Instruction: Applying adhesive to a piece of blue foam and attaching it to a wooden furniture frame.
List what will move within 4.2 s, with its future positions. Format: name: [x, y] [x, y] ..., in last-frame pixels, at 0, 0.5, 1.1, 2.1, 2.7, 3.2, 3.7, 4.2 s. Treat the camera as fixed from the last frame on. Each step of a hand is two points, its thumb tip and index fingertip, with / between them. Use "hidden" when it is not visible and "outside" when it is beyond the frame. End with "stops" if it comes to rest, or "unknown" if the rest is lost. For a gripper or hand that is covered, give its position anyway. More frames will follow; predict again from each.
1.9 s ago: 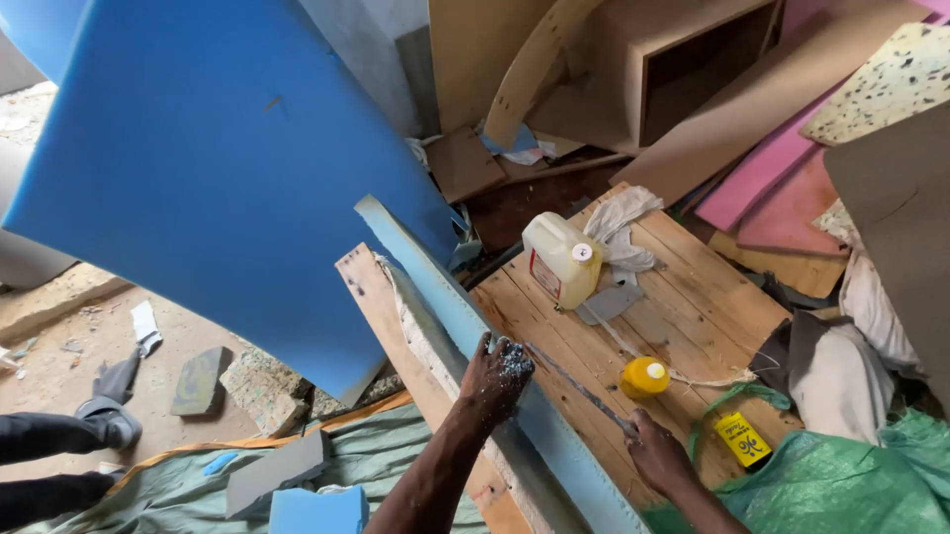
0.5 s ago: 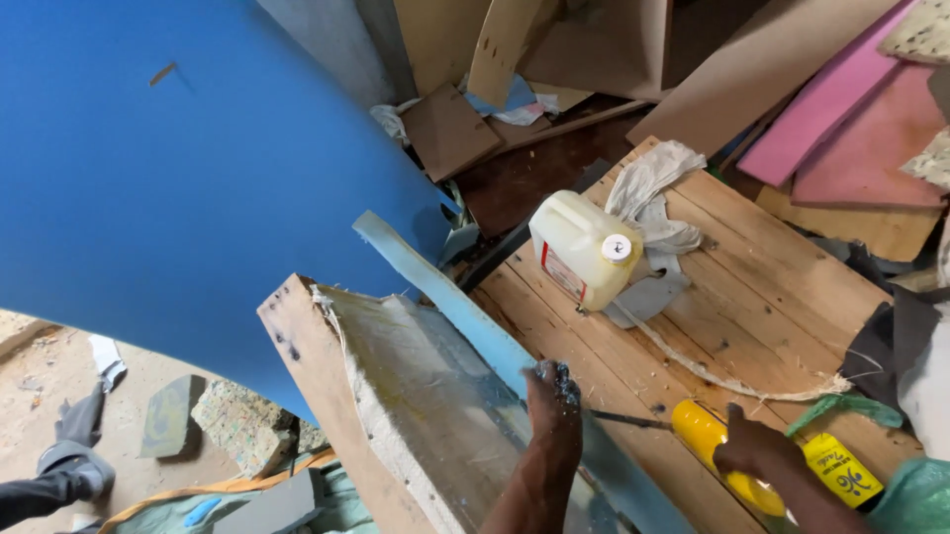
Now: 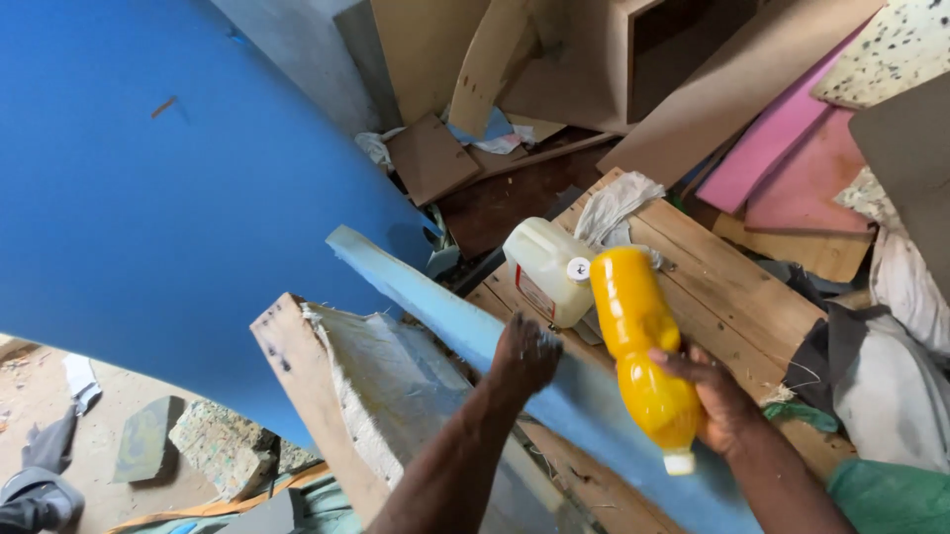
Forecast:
long blue foam strip: [542, 378] [545, 291] [349, 450] [409, 455] [290, 420] [334, 486] [382, 504] [383, 516]
yellow glue bottle: [643, 349] [915, 181] outside [938, 305] [719, 391] [752, 426] [915, 516] [740, 443]
left hand: [555, 337]/[547, 344] [551, 260]/[529, 238] [457, 327]/[430, 294] [356, 354]/[359, 333] [548, 469]/[525, 407] [533, 448]/[516, 422] [534, 453]/[513, 440] [534, 460]/[511, 443]
right hand: [656, 358]/[640, 335] outside/[857, 126] outside [852, 361]/[900, 248] [670, 436]/[704, 339] [675, 480]/[714, 378] outside/[882, 453] [684, 488]/[734, 397]

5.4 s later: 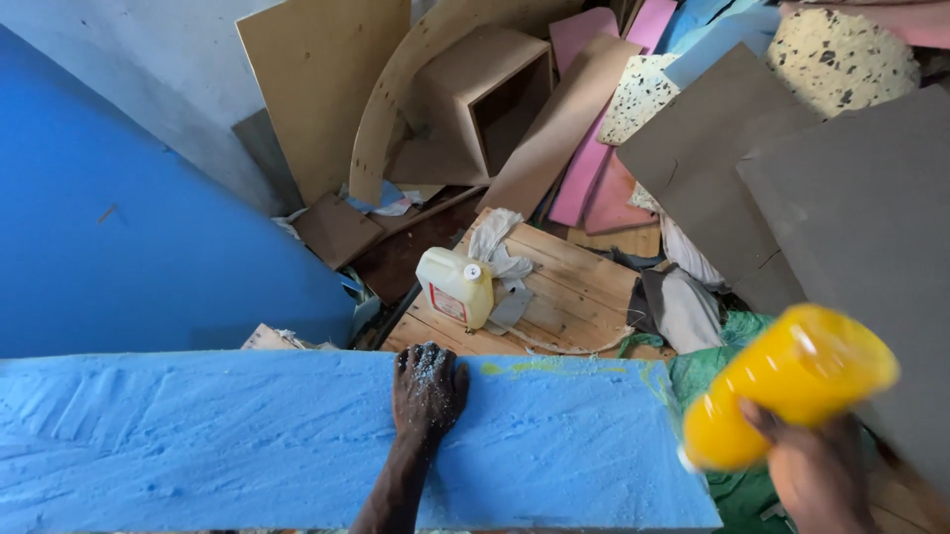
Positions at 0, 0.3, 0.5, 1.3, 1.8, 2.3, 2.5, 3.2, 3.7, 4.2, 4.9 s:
long blue foam strip: [364, 438] [372, 438] [375, 443] [352, 440] [331, 446] [345, 446] [345, 444] [328, 435] [366, 405] [375, 396] [367, 390]
yellow glue bottle: [784, 386] [772, 374] [799, 432] [749, 388] [615, 353] [573, 361] [630, 398] [607, 353] [500, 276] [460, 281] [435, 273]
left hand: [463, 364]/[451, 368] [465, 365]/[452, 367] [465, 368]/[453, 370] [462, 367]/[451, 369] [455, 371]/[446, 373] [458, 369]/[448, 374] [457, 367]/[446, 372] [339, 376]/[324, 352] [363, 354]/[348, 349] [342, 353]/[328, 359] [348, 352]/[334, 353]
right hand: [746, 400]/[783, 354] [742, 395]/[783, 349] [754, 449]/[793, 391] [685, 406]/[718, 370] [584, 382]/[609, 347] [546, 389]/[570, 359] [597, 423]/[624, 380] [571, 366]/[604, 340] [469, 297]/[507, 268] [436, 298]/[467, 273] [409, 294]/[432, 270]

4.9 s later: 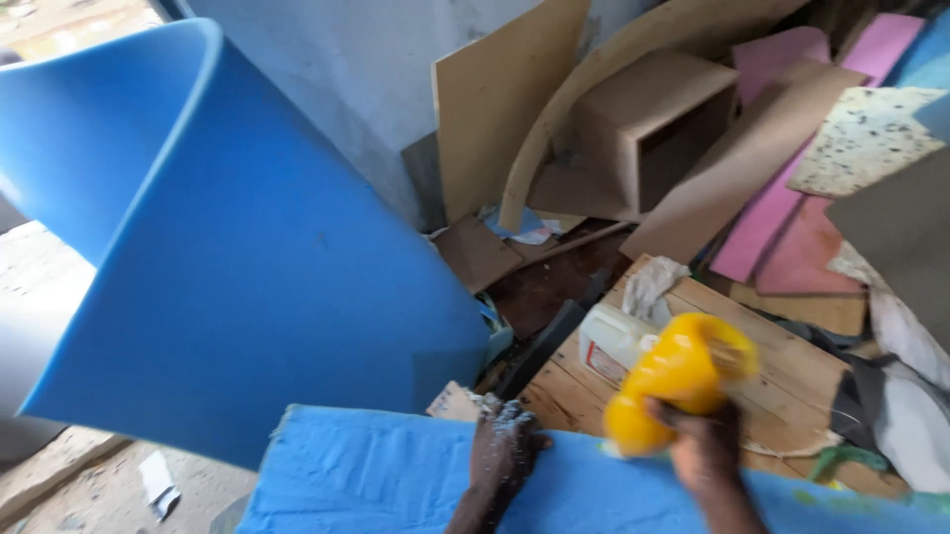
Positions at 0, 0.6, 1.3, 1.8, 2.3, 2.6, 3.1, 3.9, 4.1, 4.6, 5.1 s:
long blue foam strip: [572, 487] [515, 459] [460, 434] [438, 432] [377, 403] [377, 404] [403, 406] [486, 451] [499, 460] [502, 465] [525, 471]
yellow glue bottle: [678, 381] [643, 375] [470, 333] [376, 300] [363, 291] [343, 279] [375, 299] [391, 312] [382, 356] [381, 315] [378, 386]
left hand: [551, 436]/[535, 433] [502, 440]/[492, 402] [338, 373]/[327, 369] [336, 357]/[348, 353] [303, 349]/[337, 351] [301, 344]/[335, 354] [320, 359]/[342, 371] [340, 360]/[354, 376] [343, 358]/[362, 370] [345, 359]/[363, 374] [353, 356]/[368, 367]
right hand: [647, 403]/[670, 374] [612, 388]/[642, 365] [436, 355]/[474, 324] [341, 321]/[388, 283] [328, 310]/[375, 278] [306, 298]/[370, 249] [341, 321]/[381, 288] [356, 332]/[397, 303] [352, 376]/[390, 339] [346, 339]/[390, 299] [343, 414]/[389, 368]

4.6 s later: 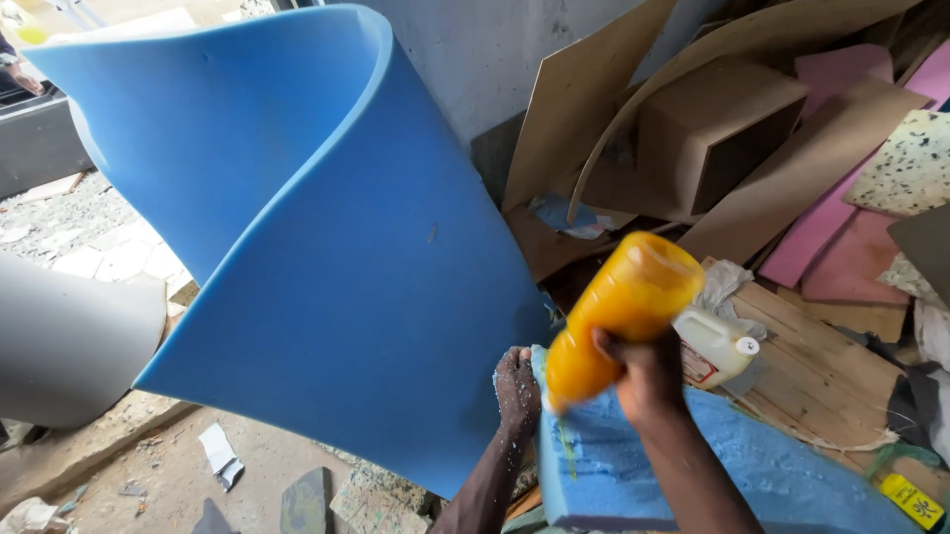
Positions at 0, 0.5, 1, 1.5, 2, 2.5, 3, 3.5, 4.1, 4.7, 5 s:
long blue foam strip: [705, 452] [720, 458] [712, 455] [715, 458] [740, 461] [674, 439] [646, 403] [705, 430] [723, 438] [730, 438] [751, 438]
yellow glue bottle: [622, 316] [639, 381] [687, 404] [749, 416] [882, 433] [634, 328] [599, 283] [802, 366] [825, 396] [787, 377] [789, 385]
left hand: [524, 350]/[536, 364] [523, 347]/[534, 358] [518, 344]/[525, 362] [510, 353]/[518, 371] [511, 370]/[519, 388] [504, 370]/[511, 373] [514, 355]/[523, 370] [503, 368]/[510, 385] [500, 371]/[508, 384] [501, 359]/[503, 367] [674, 410]/[672, 389]
right hand: [593, 336]/[621, 301] [618, 406]/[635, 364] [665, 429]/[687, 398] [726, 434]/[741, 402] [858, 444]/[870, 414] [625, 354]/[634, 325] [588, 305]/[603, 279] [778, 377]/[801, 352] [799, 419]/[828, 378] [754, 387]/[778, 364] [758, 396]/[778, 371]

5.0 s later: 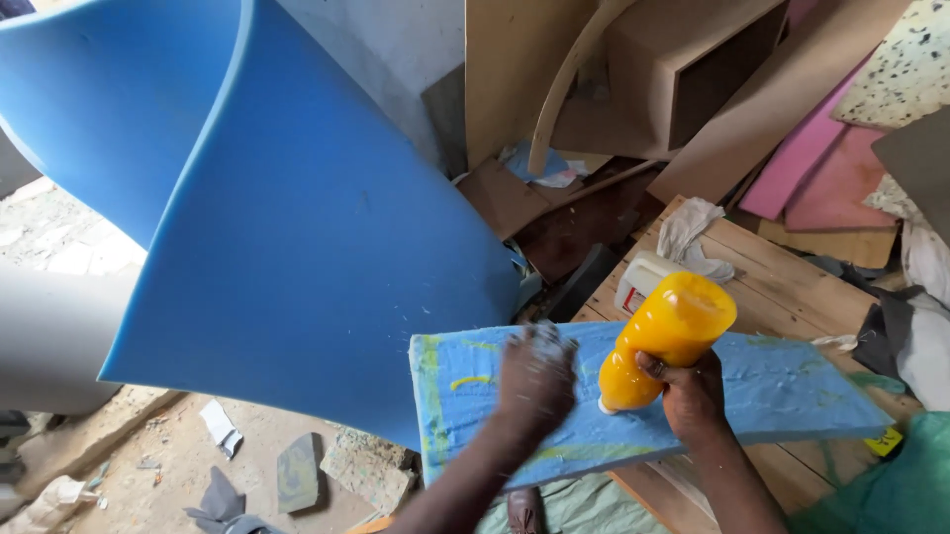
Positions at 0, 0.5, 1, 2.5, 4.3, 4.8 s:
long blue foam strip: [631, 393] [640, 394] [648, 390] [636, 382] [688, 382] [613, 384]
yellow glue bottle: [665, 338] [640, 326] [672, 328] [586, 266] [765, 329] [765, 359]
left hand: [558, 370]/[560, 349] [570, 438]/[547, 365] [555, 421]/[548, 385] [564, 409]/[555, 413] [560, 404]/[550, 406] [571, 424]/[562, 410]
right hand: [632, 353]/[659, 324] [615, 352]/[632, 319] [645, 349]/[665, 316] [564, 294]/[584, 259] [736, 348]/[761, 311] unknown

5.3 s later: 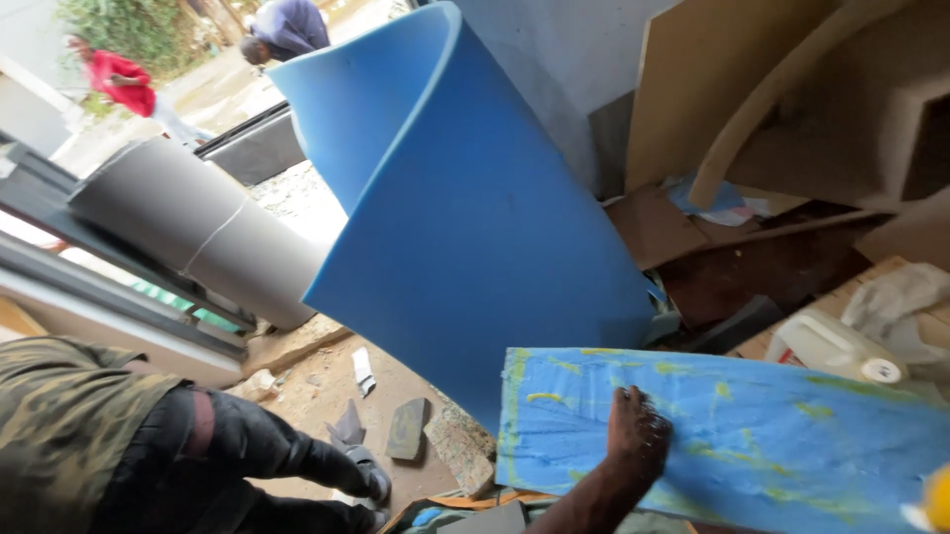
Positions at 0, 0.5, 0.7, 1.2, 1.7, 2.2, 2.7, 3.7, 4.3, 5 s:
long blue foam strip: [735, 435] [775, 454] [772, 454] [782, 452] [828, 461] [777, 456] [781, 460] [751, 458] [722, 449] [728, 464]
yellow glue bottle: [935, 500] outside outside outside [826, 326] outside outside [922, 491] outside outside
left hand: [657, 457]/[650, 436] [650, 444]/[648, 440] [649, 452]/[646, 442] [651, 448]/[649, 442] [647, 448]/[648, 448] [646, 453]/[651, 444] [644, 451]/[648, 444] outside [678, 485]/[713, 479] [583, 449]/[611, 441]
right hand: [924, 438]/outside outside outside outside [790, 340]/[821, 316] outside outside [882, 502]/[922, 476] outside outside

